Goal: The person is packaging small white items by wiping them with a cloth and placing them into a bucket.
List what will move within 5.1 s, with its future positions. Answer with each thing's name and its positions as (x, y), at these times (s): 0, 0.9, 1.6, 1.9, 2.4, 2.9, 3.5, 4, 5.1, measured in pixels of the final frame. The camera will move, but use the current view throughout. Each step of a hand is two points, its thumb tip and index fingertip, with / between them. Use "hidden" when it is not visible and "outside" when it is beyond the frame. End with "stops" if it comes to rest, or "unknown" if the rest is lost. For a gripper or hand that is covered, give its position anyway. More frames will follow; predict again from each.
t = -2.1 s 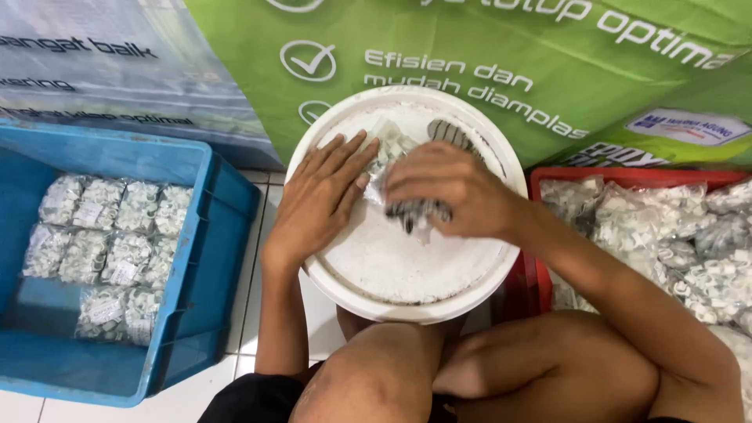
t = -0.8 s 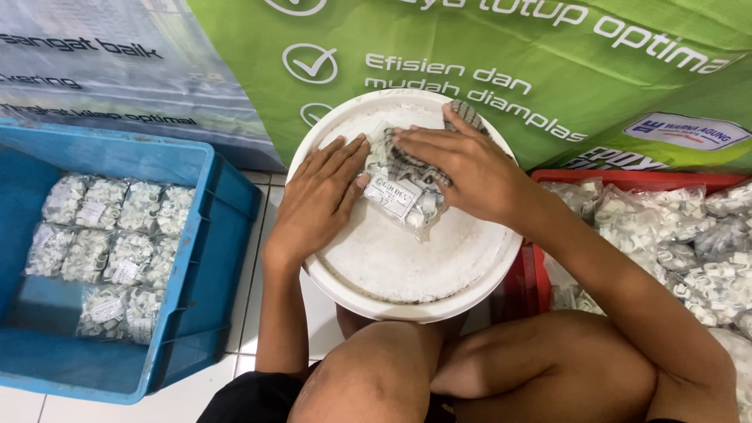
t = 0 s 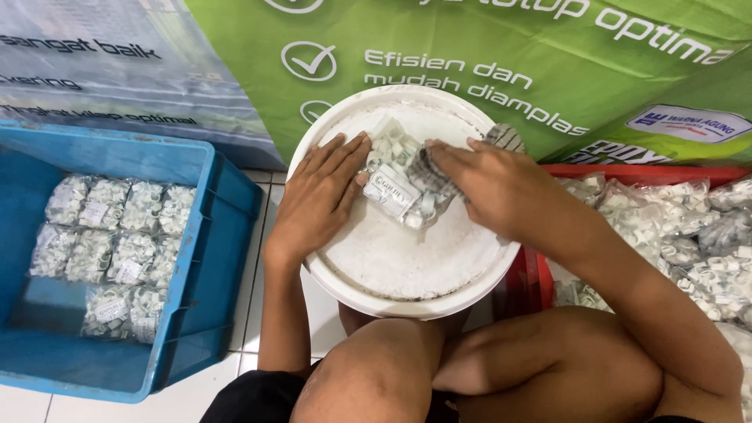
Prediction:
grey checkered cloth: (444, 168) (441, 168) (432, 183) (427, 181) (432, 196) (440, 203) (443, 196) (437, 193) (418, 170)
left hand: (365, 174)/(371, 142) (383, 198)/(376, 143) (392, 213)/(372, 139) (387, 218)/(373, 137) (391, 219)/(373, 137) (391, 219)/(374, 138) (393, 218)/(373, 136) (392, 219)/(375, 139) (385, 219)/(371, 136)
right hand: (482, 190)/(438, 160) (453, 171)/(415, 148) (436, 173)/(408, 165) (419, 179)/(399, 175) (428, 202)/(407, 207) (440, 210)/(418, 218) (443, 200)/(421, 206) (430, 191)/(411, 194) (432, 162)/(403, 147)

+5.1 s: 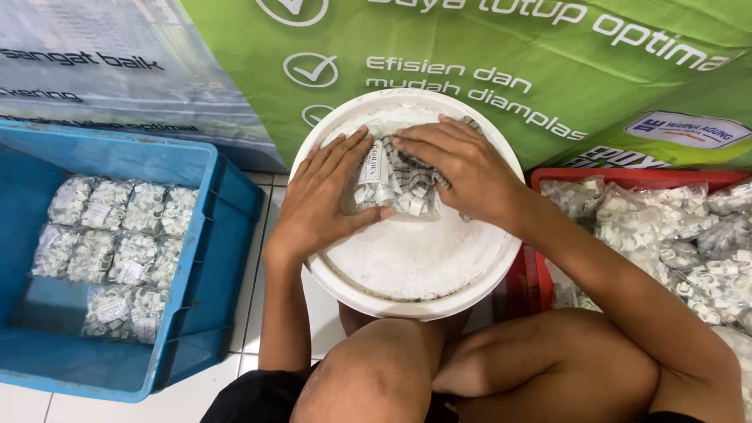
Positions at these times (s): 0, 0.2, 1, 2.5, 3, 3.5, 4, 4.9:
grey checkered cloth: (418, 172) (419, 191) (426, 182) (430, 180) (428, 177) (423, 178) (423, 178) (418, 187)
right hand: (432, 164)/(403, 149) (414, 203)/(376, 200) (400, 213)/(376, 212) (404, 193)/(384, 196) (409, 206)/(381, 207) (418, 174)/(386, 176) (414, 175)/(391, 173) (403, 204)/(367, 204)

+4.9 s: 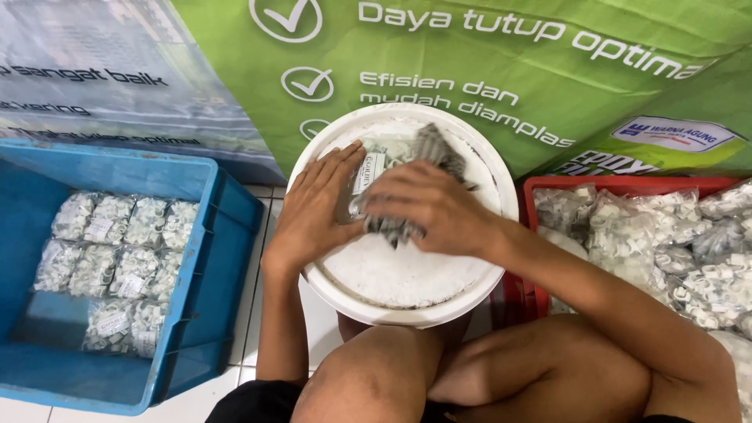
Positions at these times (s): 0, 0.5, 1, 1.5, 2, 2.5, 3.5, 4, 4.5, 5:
grey checkered cloth: (411, 197) (407, 186) (410, 177) (418, 169) (417, 187) (415, 181) (408, 183) (412, 184) (406, 183) (406, 173)
clear labelled bag of small white parts: (387, 177) (382, 178) (381, 183) (392, 183) (391, 188) (389, 189) (390, 189) (388, 189) (388, 194) (379, 180)
left hand: (374, 232)/(364, 153) (370, 233)/(361, 154) (381, 228)/(363, 155) (363, 189)/(368, 161) (380, 213)/(367, 169) (381, 214)/(362, 179) (382, 214)/(361, 179) (387, 230)/(373, 164) (385, 238)/(371, 158) (372, 244)/(366, 159)
right hand: (398, 214)/(363, 214) (389, 210)/(354, 212) (398, 190)/(365, 181) (434, 176)/(397, 153) (427, 190)/(386, 183) (426, 185)/(386, 172) (428, 196)/(377, 192) (417, 197)/(377, 190) (412, 189)/(381, 178) (388, 217)/(354, 219)

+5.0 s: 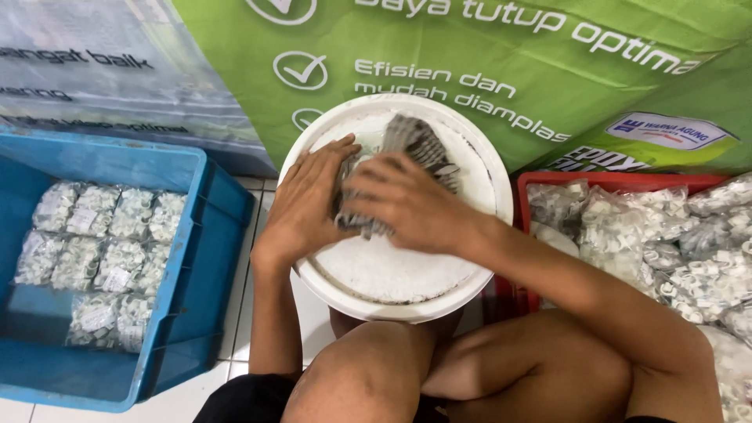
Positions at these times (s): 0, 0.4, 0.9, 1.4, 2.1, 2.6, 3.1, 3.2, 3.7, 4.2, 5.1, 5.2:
grey checkered cloth: (402, 165) (402, 163) (397, 171) (405, 175) (404, 176) (404, 175) (401, 188) (403, 180) (406, 171) (404, 184) (401, 182) (406, 168)
clear labelled bag of small white parts: (374, 172) (371, 171) (379, 184) (380, 183) (383, 183) (381, 186) (378, 177) (378, 181) (381, 186) (380, 177) (380, 182) (382, 185)
right hand: (383, 209)/(348, 212) (371, 216)/(342, 211) (386, 183)/(371, 177) (405, 189)/(376, 186) (409, 191)/(383, 175) (415, 187)/(381, 171) (404, 219)/(363, 207) (408, 197)/(370, 185) (418, 185)/(384, 166) (404, 208)/(365, 201) (405, 198)/(366, 191) (418, 181)/(383, 162)

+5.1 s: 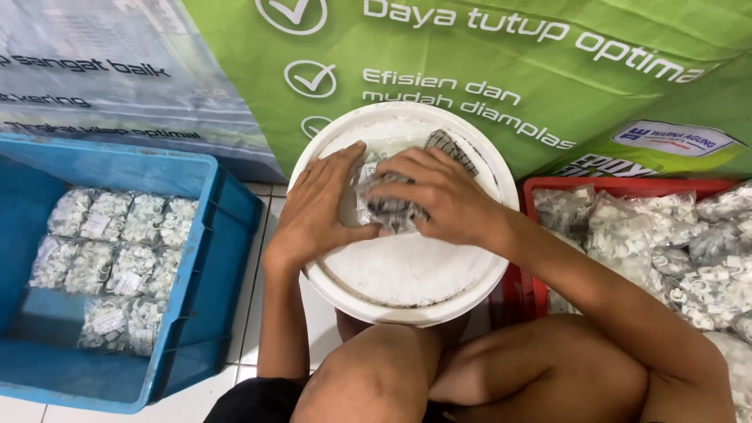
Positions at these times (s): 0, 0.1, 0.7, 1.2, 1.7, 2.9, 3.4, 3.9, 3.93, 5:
grey checkered cloth: (409, 188) (413, 174) (392, 176) (388, 165) (407, 194) (429, 186) (418, 215) (404, 217) (406, 213) (417, 215)
left hand: (382, 238)/(364, 149) (383, 238)/(364, 148) (381, 239)/(349, 135) (384, 239)/(336, 129) (377, 244)/(356, 140) (383, 239)/(362, 149) stops
right hand: (413, 204)/(375, 196) (425, 187)/(391, 168) (403, 197)/(367, 177) (396, 176)/(361, 161) (409, 215)/(363, 211) (431, 180)/(408, 164) (413, 205)/(390, 196) (410, 211)/(383, 211) (412, 205)/(386, 203) (436, 220)/(396, 207)

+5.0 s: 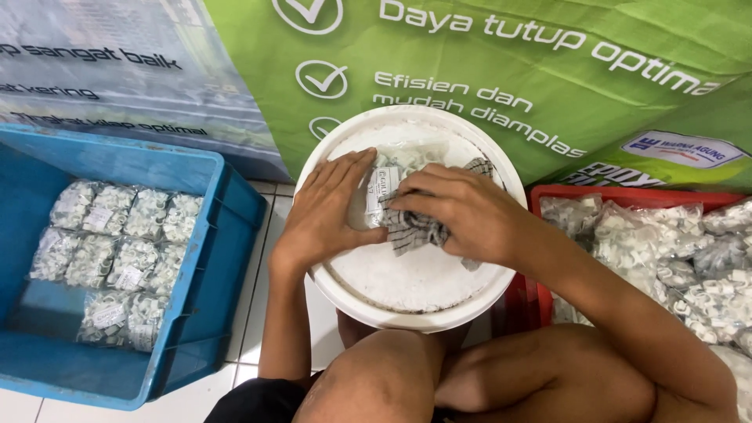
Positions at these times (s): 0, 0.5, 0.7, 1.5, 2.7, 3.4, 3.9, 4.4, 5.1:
grey checkered cloth: (425, 219) (432, 194) (428, 200) (422, 198) (425, 208) (440, 171) (420, 199) (419, 181) (406, 197)
clear labelled bag of small white parts: (402, 188) (400, 190) (401, 186) (400, 185) (400, 188) (401, 190) (392, 199) (392, 202) (386, 217)
left hand: (390, 242)/(371, 154) (394, 243)/(373, 155) (388, 243)/(373, 154) (386, 245)/(373, 156) (393, 243)/(373, 153) (390, 237)/(380, 144) (376, 241)/(369, 149) (379, 240)/(369, 151) (373, 256)/(365, 141)
right hand: (444, 224)/(405, 209) (424, 197)/(403, 192) (408, 229)/(389, 228) (393, 230)/(381, 228) (419, 229)/(394, 226) (443, 174)/(415, 154) (421, 210)/(389, 185) (411, 193)/(391, 170) (380, 220)/(368, 201)

